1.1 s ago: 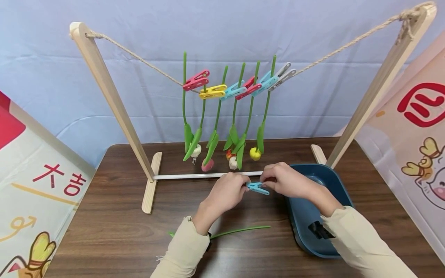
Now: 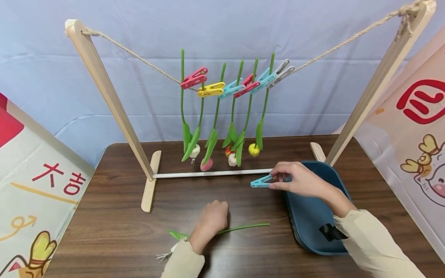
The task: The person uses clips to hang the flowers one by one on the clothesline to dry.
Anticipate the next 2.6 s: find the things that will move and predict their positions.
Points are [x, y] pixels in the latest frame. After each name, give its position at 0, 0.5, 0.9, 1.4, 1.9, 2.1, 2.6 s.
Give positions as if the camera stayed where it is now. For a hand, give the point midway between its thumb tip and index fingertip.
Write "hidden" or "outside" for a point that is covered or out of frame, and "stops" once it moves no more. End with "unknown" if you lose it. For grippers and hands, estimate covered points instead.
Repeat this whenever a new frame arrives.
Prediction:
light blue clothespin: [264, 182] [273, 179] [288, 162] [295, 147] [294, 136] [297, 131] hidden
white tulip with green stem: [216, 233] [214, 229] [219, 204] [232, 174] [248, 150] [252, 145] hidden
left hand: [229, 215] [227, 220] [226, 201] [241, 169] [257, 148] [260, 143] unknown
right hand: [275, 183] [284, 179] [299, 163] [307, 149] [309, 136] [312, 130] unknown

